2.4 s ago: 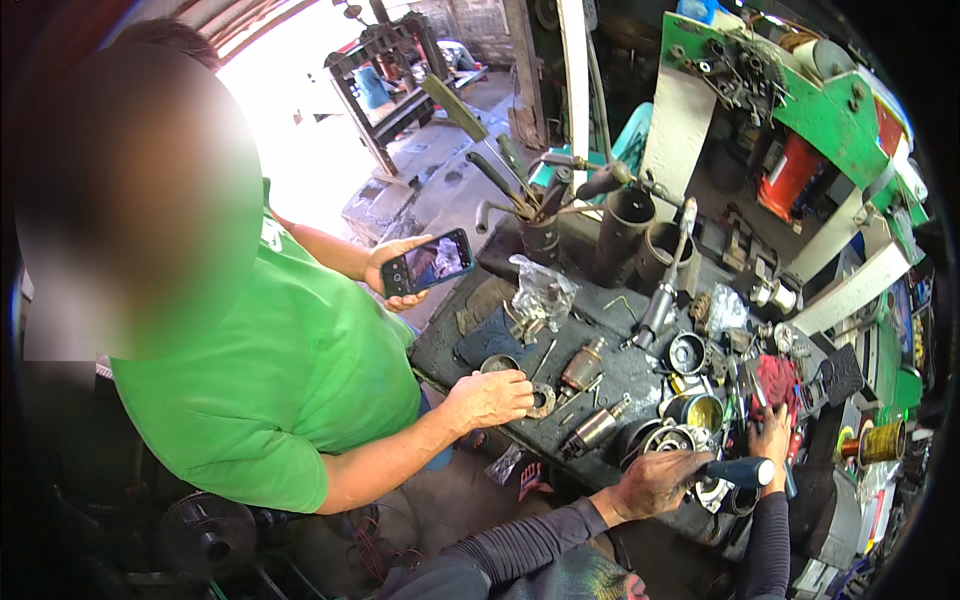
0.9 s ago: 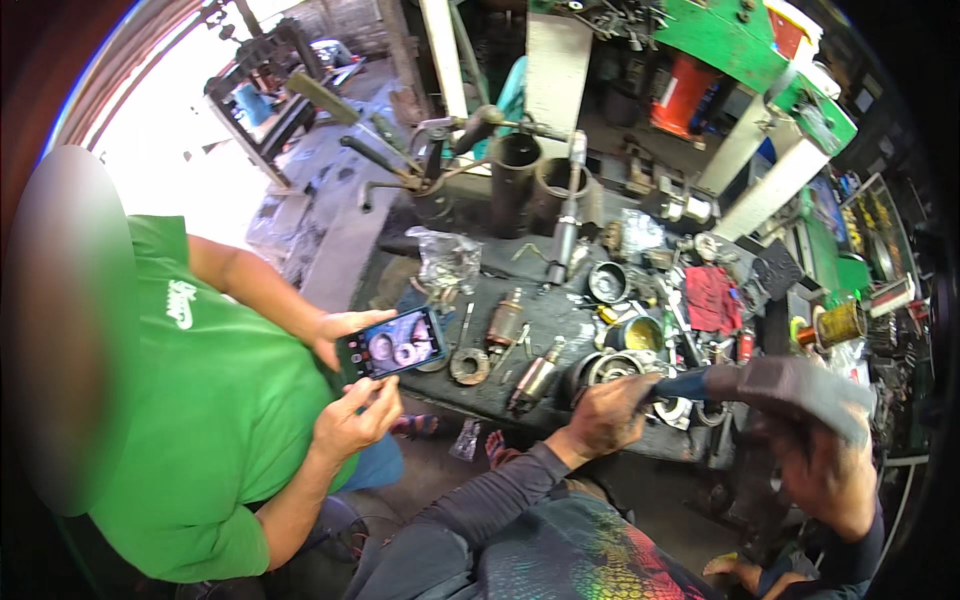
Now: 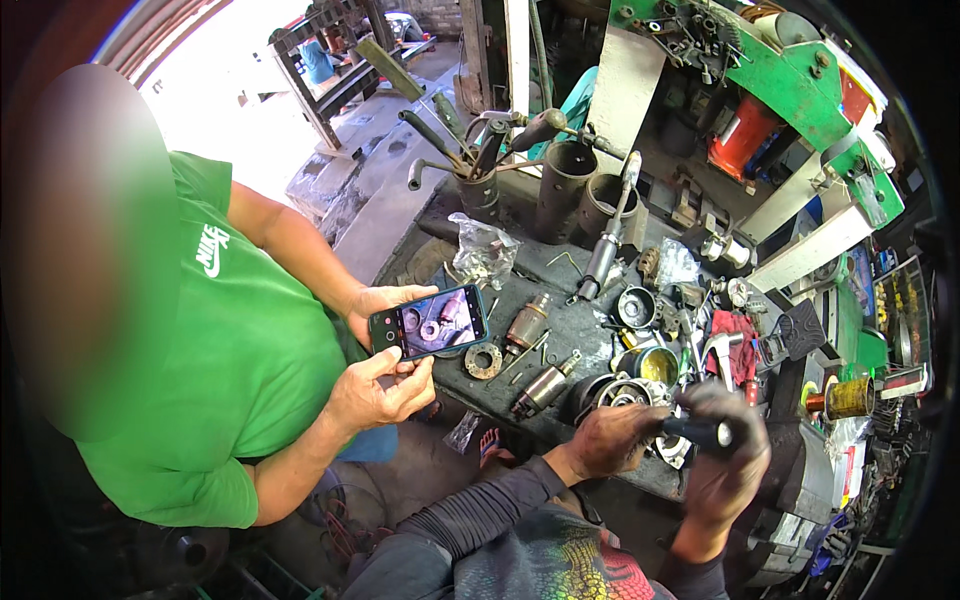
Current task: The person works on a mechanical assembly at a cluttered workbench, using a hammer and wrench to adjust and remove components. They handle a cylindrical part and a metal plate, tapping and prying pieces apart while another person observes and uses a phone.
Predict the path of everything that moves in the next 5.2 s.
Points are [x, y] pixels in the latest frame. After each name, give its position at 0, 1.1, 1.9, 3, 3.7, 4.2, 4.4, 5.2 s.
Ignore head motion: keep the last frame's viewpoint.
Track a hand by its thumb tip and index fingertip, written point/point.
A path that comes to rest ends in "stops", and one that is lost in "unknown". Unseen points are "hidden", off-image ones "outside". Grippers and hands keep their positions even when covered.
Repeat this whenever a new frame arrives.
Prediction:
dark teal screwdriver with metal cap: [687, 429] [663, 414] [672, 401] [670, 395] [696, 406] [688, 391] [688, 384] [757, 413]
left hand: [648, 439]/[664, 413] [654, 432]/[661, 398] [661, 424]/[664, 396] [654, 433]/[658, 387] [644, 416]/[656, 381] [630, 411]/[637, 396] [620, 405]/[640, 388] [626, 411]/[641, 387]
right hand: [755, 424]/[716, 407] [690, 421]/[716, 406] [690, 447]/[695, 415] [687, 441]/[693, 412] [685, 429]/[707, 382] [709, 433]/[695, 389] [730, 387]/[681, 387] [803, 409]/[760, 389]

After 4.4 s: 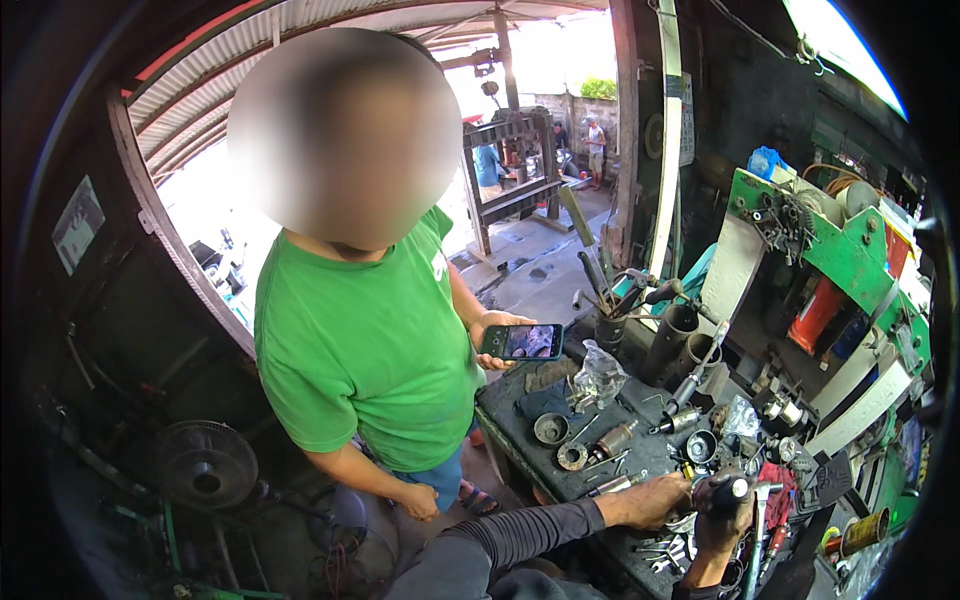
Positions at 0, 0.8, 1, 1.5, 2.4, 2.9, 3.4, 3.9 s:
dark teal screwdriver with metal cap: [725, 493] [772, 506] [775, 506] [771, 489] [744, 461] [728, 437] [726, 439] [747, 455]
right hand: [754, 484]/[718, 484] [809, 502]/[777, 489] [809, 496]/[783, 481] [804, 481]/[766, 469] [778, 429]/[742, 445] [751, 401]/[727, 429] [747, 395]/[723, 426] [784, 420]/[746, 440]

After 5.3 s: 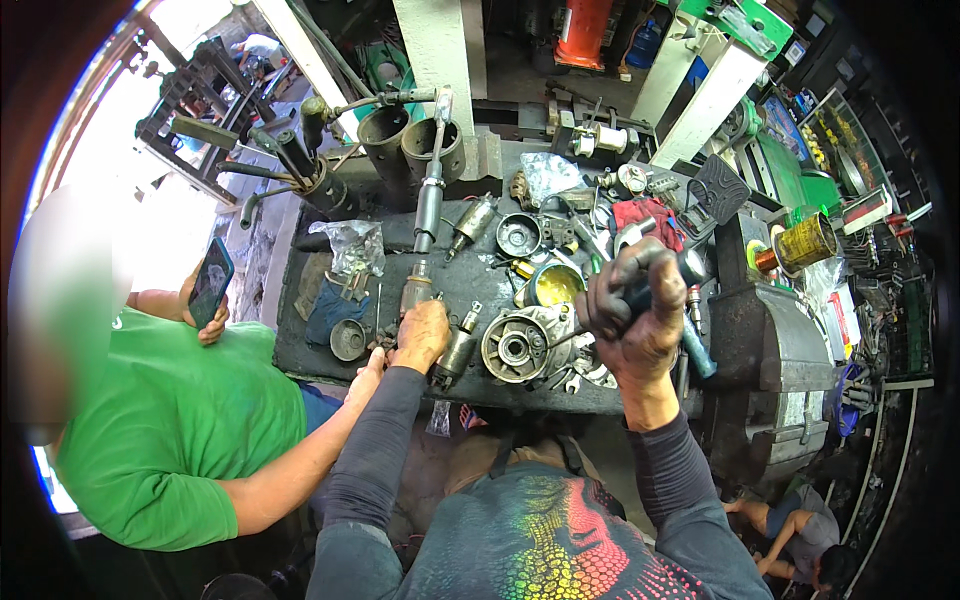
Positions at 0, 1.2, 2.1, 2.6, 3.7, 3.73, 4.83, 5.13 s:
dark teal screwdriver with metal cap: [638, 297] [608, 285] [565, 255] [575, 244] [492, 229] [488, 226] [579, 246] [599, 258]
left hand: [442, 320]/[440, 320] [557, 380]/[513, 299] [557, 378]/[520, 303] stops
right hand: [677, 266]/[624, 280] [641, 255]/[593, 275] [574, 200]/[558, 240] [590, 177]/[565, 224] [437, 212]/[480, 251] [433, 209]/[479, 250] [544, 211]/[557, 258] [592, 214]/[578, 253]

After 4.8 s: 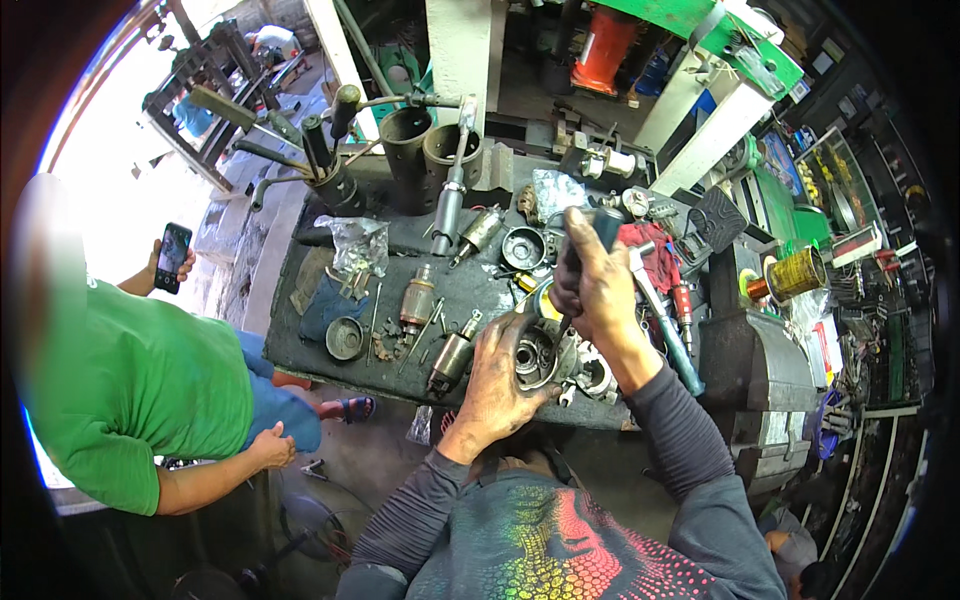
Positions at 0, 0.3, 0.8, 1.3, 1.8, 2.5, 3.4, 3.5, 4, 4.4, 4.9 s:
dark teal screwdriver with metal cap: [590, 262] [609, 275] [572, 386] [604, 279] [621, 319] [591, 257] [692, 311] [695, 299] stops
round metal starter motor housing: [535, 357] [535, 357] [529, 354] [540, 356] [537, 359] [536, 357] [518, 363] [516, 363] [513, 356] [512, 356] [522, 359]
left hand: [555, 387]/[528, 318] [554, 386]/[528, 316] [547, 389]/[532, 318] [555, 386]/[533, 316] [558, 386]/[534, 315] [554, 389]/[528, 318] [543, 398]/[511, 328] [541, 398]/[509, 328] [540, 392]/[503, 323] [539, 393]/[505, 323] [540, 392]/[515, 323]
right hand: [564, 226]/[570, 271] [609, 233]/[591, 268] [531, 384]/[548, 355] [599, 234]/[591, 270] [609, 310]/[594, 316] [553, 227]/[562, 261] [688, 332]/[699, 317] [670, 388]/[683, 369] [662, 395]/[669, 375] [658, 314]/[654, 314] [643, 315]/[658, 307]

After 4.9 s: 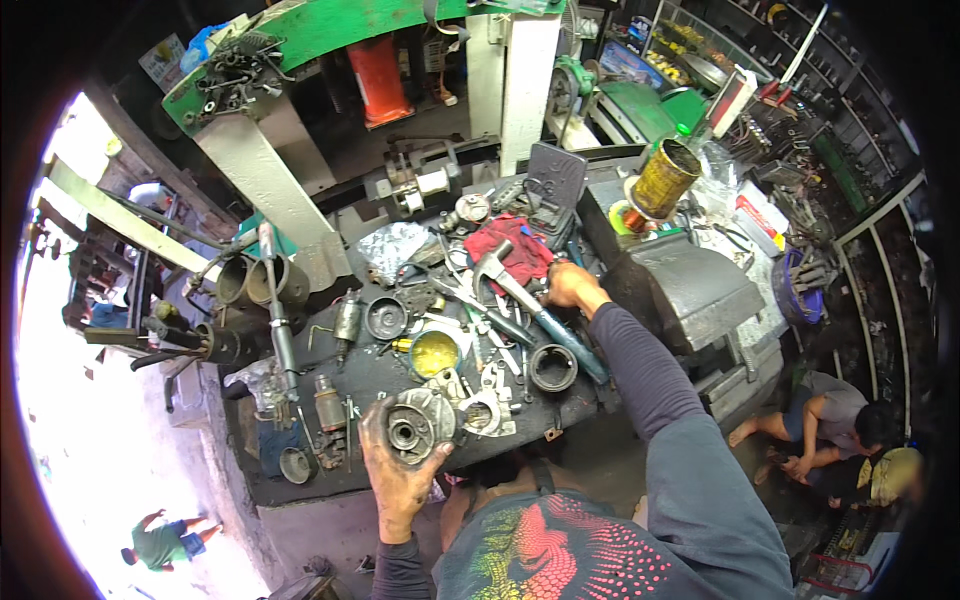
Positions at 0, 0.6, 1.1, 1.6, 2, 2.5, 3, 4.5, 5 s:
red-handled screwdriver: hidden [556, 251] [592, 243] [570, 299] [528, 353] [527, 298] hidden [513, 300] [513, 300]
left hand: [447, 448]/[391, 403] [451, 448]/[392, 402] [450, 444]/[392, 400] [480, 430]/[439, 380] [526, 318]/[540, 325] [551, 296]/[524, 295] [403, 352]/[364, 349] [434, 443]/[386, 394] [455, 448]/[407, 395]
right hand: [541, 304]/[556, 286] [541, 260]/[558, 257] [610, 201]/[605, 216] [574, 232]/[575, 250] [605, 213]/[590, 230] [580, 448]/[572, 437] [794, 297]/[785, 302] unknown

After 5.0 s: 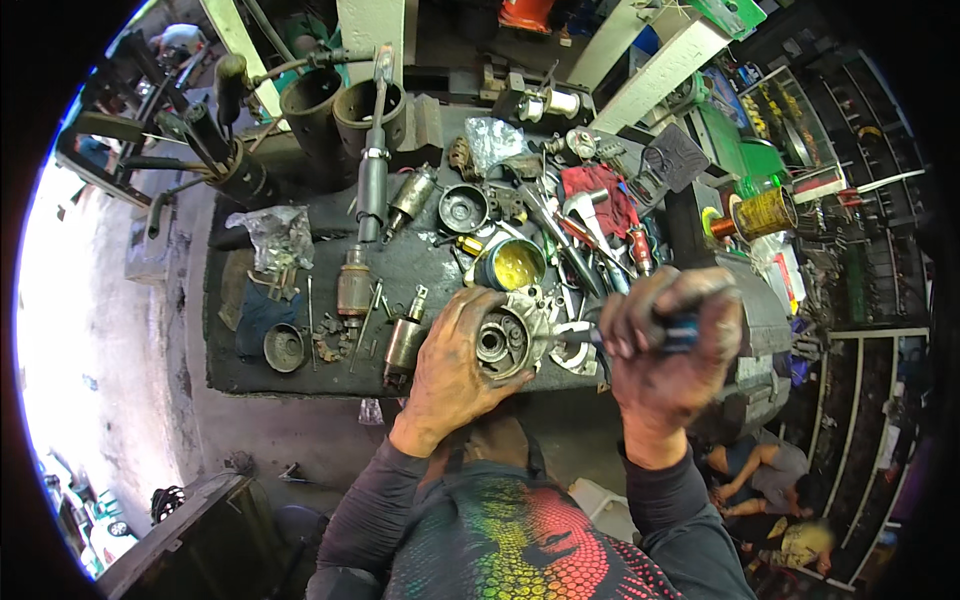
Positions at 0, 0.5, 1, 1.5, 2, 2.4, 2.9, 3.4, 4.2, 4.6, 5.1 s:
blue and black screwdriver: [638, 336] [561, 355] [557, 285] [588, 314] [573, 270] [555, 263] [555, 254] [531, 277] [564, 281] [566, 278] [582, 273]
left hand: [525, 374]/[498, 299] [525, 370]/[504, 292] [527, 371]/[504, 293] [526, 372]/[500, 297] [529, 377]/[496, 299] [528, 376]/[492, 297] [530, 374]/[495, 297] [531, 378]/[489, 298] [530, 377]/[497, 299] [528, 375]/[498, 298] [515, 354]/[499, 327]
right hand: [741, 307]/[679, 303] [563, 372]/[552, 362] [574, 207]/[560, 246] [631, 318]/[611, 328] [636, 240]/[604, 266] [568, 164]/[563, 217] [560, 145]/[561, 184] [543, 182]/[544, 221] [631, 180]/[617, 221] [600, 172]/[593, 213] [627, 192]/[618, 218]

